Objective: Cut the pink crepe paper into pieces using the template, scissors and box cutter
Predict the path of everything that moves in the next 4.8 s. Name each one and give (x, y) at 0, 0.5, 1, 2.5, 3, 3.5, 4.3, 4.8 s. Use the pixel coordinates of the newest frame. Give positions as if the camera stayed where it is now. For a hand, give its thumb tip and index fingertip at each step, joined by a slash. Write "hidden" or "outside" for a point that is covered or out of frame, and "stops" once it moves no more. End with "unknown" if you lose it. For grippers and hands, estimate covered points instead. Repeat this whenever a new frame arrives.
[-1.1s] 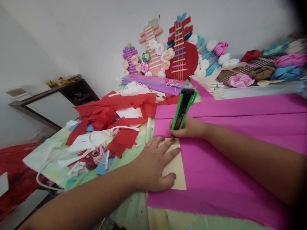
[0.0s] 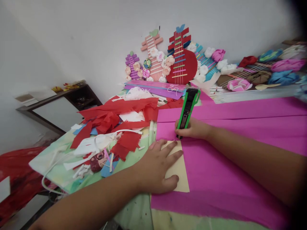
green and black box cutter: (188, 111) (182, 113) (199, 105) (195, 115) (193, 116) (196, 113) (203, 112) (204, 113)
right hand: (176, 132)/(177, 134) (175, 135)/(177, 136) (177, 125)/(179, 126) (173, 134)/(187, 136) (174, 136)/(185, 137) (175, 133)/(187, 136) (180, 129)/(185, 133) (176, 132)/(184, 134)

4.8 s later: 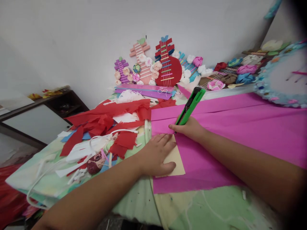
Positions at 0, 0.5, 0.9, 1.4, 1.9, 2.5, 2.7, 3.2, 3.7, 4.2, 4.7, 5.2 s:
green and black box cutter: (190, 107) (186, 109) (184, 111) (186, 109) (183, 110) stops
pale yellow card template: (173, 157) (172, 157) (172, 158) (172, 157) (172, 157) (172, 157) (172, 157) (172, 157) (167, 157) (163, 172) (139, 172) (139, 172)
right hand: (169, 126)/(176, 128) (167, 129)/(178, 129) (168, 132)/(178, 130) (168, 130)/(179, 129) (169, 130)/(178, 130) (168, 129)/(177, 130) (168, 131)/(176, 131) (169, 133)/(177, 132) (170, 131)/(177, 131) (169, 133)/(177, 132) (169, 130)/(177, 131) (168, 133)/(178, 133)

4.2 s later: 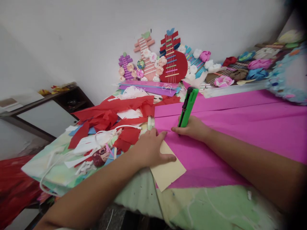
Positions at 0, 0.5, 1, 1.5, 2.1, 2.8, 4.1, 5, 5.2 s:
green and black box cutter: (188, 109) (190, 106) (188, 107) (189, 106) (187, 108) (184, 112) (193, 111) (192, 114) (194, 111)
pale yellow card template: (166, 167) (142, 166) stops
left hand: (178, 159)/(168, 134) (166, 156)/(166, 145) (182, 166)/(180, 145) stops
right hand: (172, 130)/(181, 130) (173, 127)/(181, 129) (172, 129)/(181, 130) (172, 129)/(181, 130) (172, 131)/(181, 131) (172, 135)/(182, 133) (175, 134)/(183, 135) (174, 137)/(183, 137) (175, 134)/(184, 135)

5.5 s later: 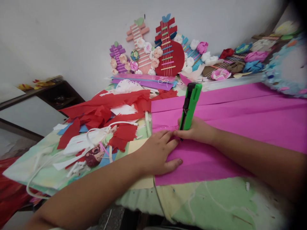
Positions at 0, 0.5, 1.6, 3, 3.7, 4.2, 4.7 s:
green and black box cutter: (190, 108) (191, 109) (192, 111) (202, 109) (205, 105) (203, 104) (203, 107)
left hand: (181, 163)/(179, 141) (181, 162)/(178, 142) (182, 162)/(178, 142) (181, 163)/(178, 141) (181, 162)/(179, 141) (182, 162)/(174, 135) unknown
right hand: (173, 133)/(182, 133) (172, 134)/(183, 133) (174, 136)/(183, 136) (177, 134)/(185, 136) (177, 133)/(184, 135) (178, 128)/(186, 134) (177, 134)/(183, 137)

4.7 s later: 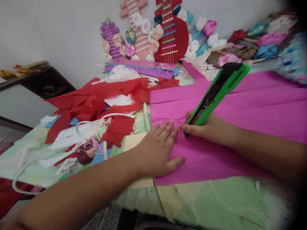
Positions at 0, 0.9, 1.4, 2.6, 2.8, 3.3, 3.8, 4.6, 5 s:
green and black box cutter: (214, 96) (209, 100) (213, 96) (213, 101) (209, 103) (214, 103) stops
right hand: (181, 128)/(186, 131) (177, 136)/(191, 133) (181, 132)/(190, 133) (181, 134)/(192, 135) (180, 135)/(192, 136) (180, 136)/(193, 133) (181, 141)/(192, 138) (181, 144)/(192, 138) (184, 145)/(194, 140)

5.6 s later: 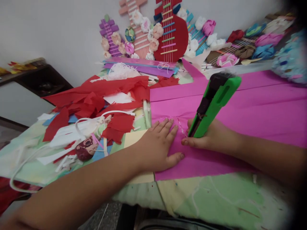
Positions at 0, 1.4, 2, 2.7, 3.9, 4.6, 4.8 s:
green and black box cutter: (212, 105) (218, 104) (225, 105) (225, 104) (248, 126) (231, 108) (225, 98)
right hand: (181, 142)/(195, 140) (186, 147)/(197, 140) (184, 147)/(196, 139) (195, 156)/(199, 142) (187, 156)/(200, 149) (185, 150)/(196, 141) (189, 143)/(200, 139)

